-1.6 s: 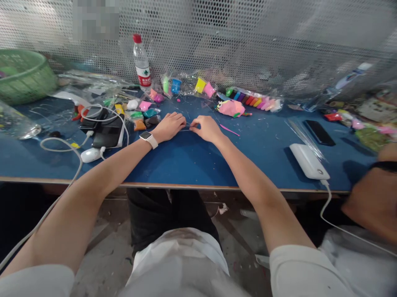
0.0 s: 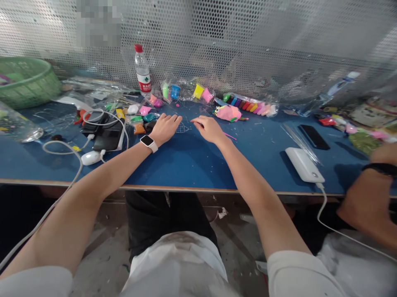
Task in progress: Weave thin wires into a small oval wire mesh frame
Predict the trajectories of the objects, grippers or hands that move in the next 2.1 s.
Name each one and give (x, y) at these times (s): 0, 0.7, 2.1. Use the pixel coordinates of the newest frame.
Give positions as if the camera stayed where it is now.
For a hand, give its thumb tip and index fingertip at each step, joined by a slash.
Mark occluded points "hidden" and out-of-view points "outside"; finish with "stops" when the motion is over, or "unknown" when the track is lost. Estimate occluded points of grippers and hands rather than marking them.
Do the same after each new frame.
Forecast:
right hand: (195, 123)/(188, 123) (198, 121)/(191, 122) (210, 124)/(205, 126)

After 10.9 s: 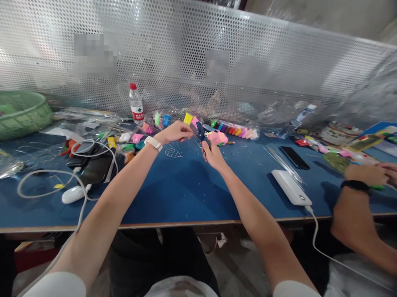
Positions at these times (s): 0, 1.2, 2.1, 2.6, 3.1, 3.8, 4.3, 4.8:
dark blue cutting pliers: hidden (194, 145) (192, 146) (197, 142) (208, 139) (210, 141) (206, 141) (206, 141)
short thin silver wire: (194, 137) (182, 144) (187, 138) (190, 135) (189, 129) hidden hidden hidden
left hand: (194, 137)/(192, 139) (188, 143)/(195, 135) (189, 144)/(191, 139) (192, 134)/(190, 141) (184, 130)/(188, 126) (183, 128)/(186, 122) (188, 127)/(188, 128) (188, 131)/(188, 134)

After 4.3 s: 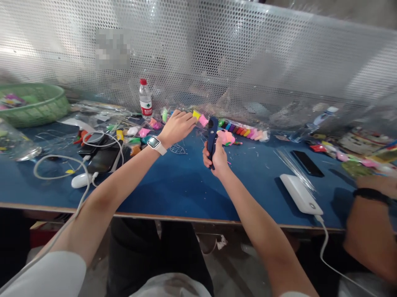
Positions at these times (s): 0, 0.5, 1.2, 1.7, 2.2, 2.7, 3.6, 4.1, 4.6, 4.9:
dark blue cutting pliers: (212, 138) (212, 138) (208, 139) (207, 141) (210, 140) (209, 140) (211, 142) (227, 153) (234, 157) (243, 166)
short thin silver wire: hidden hidden hidden hidden hidden hidden (197, 126) (185, 138) (192, 145) (205, 156)
thin silver wire piece: hidden hidden hidden hidden hidden hidden hidden (195, 130) (201, 141) (196, 157)
left hand: (195, 123)/(195, 124) (195, 128)/(195, 130) (197, 129)/(198, 134) (195, 129)/(199, 131) (198, 130)/(200, 133) (198, 131)/(201, 133) (191, 122)/(194, 123) (193, 121)/(190, 123) (199, 129)/(197, 130) (209, 147)/(209, 145)
right hand: (222, 131)/(206, 145) (220, 131)/(206, 145) (216, 133)/(201, 147) (214, 131)/(198, 145) (218, 131)/(205, 148) (219, 131)/(201, 144) (219, 131)/(202, 148) (220, 157)/(227, 155) (224, 160)/(230, 152) (206, 140)/(207, 143)

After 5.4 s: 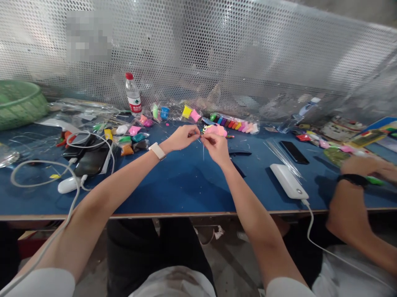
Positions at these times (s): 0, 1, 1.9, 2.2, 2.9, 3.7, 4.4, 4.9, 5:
small oval wire mesh frame: (172, 147) (172, 147) (172, 147) (172, 147) (170, 147) (181, 153) (183, 157) stops
short thin silver wire: (203, 148) (199, 138) (203, 152) (203, 152) (201, 151) (187, 149) stops
thin silver wire piece: (199, 140) hidden (189, 139) hidden hidden hidden hidden hidden hidden
left hand: (197, 137)/(198, 139) (192, 137)/(194, 142) (188, 136)/(187, 136) (174, 147)/(179, 140) (176, 149)/(174, 146) (188, 151)/(185, 151) (182, 146)/(184, 151) (179, 146)/(184, 146) (180, 145)/(184, 144)
right hand: (199, 136)/(199, 140) (201, 141)/(196, 142) (198, 136)/(200, 138) (198, 136)/(200, 138) (196, 138)/(198, 139) (188, 149)/(186, 150) (187, 149)/(186, 150) (189, 149)/(187, 149) (191, 148)/(188, 148)

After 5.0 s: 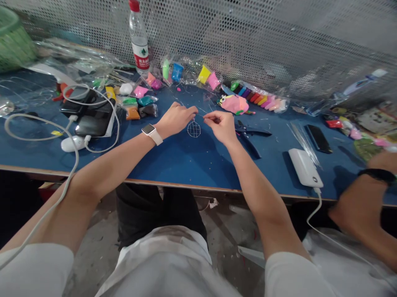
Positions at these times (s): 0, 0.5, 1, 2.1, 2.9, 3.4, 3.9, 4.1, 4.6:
short thin silver wire: (202, 117) (196, 119) (195, 119) (195, 119) (196, 113) (210, 116) (209, 115) (206, 115) (201, 119)
left hand: (193, 115)/(197, 115) (190, 122)/(192, 121) (187, 120)/(188, 121) (189, 121)/(189, 123) (188, 117)/(189, 117) (173, 104)/(173, 103) (186, 111)/(190, 108) (190, 116)/(192, 119) (190, 117)/(191, 121)
right hand: (204, 120)/(201, 119) (202, 121)/(197, 121) (198, 121)/(197, 123) (196, 120)/(198, 122) (199, 117)/(197, 116) (211, 119)/(212, 120) (210, 116)/(207, 117) (209, 113)/(204, 115) (206, 117)/(202, 121)

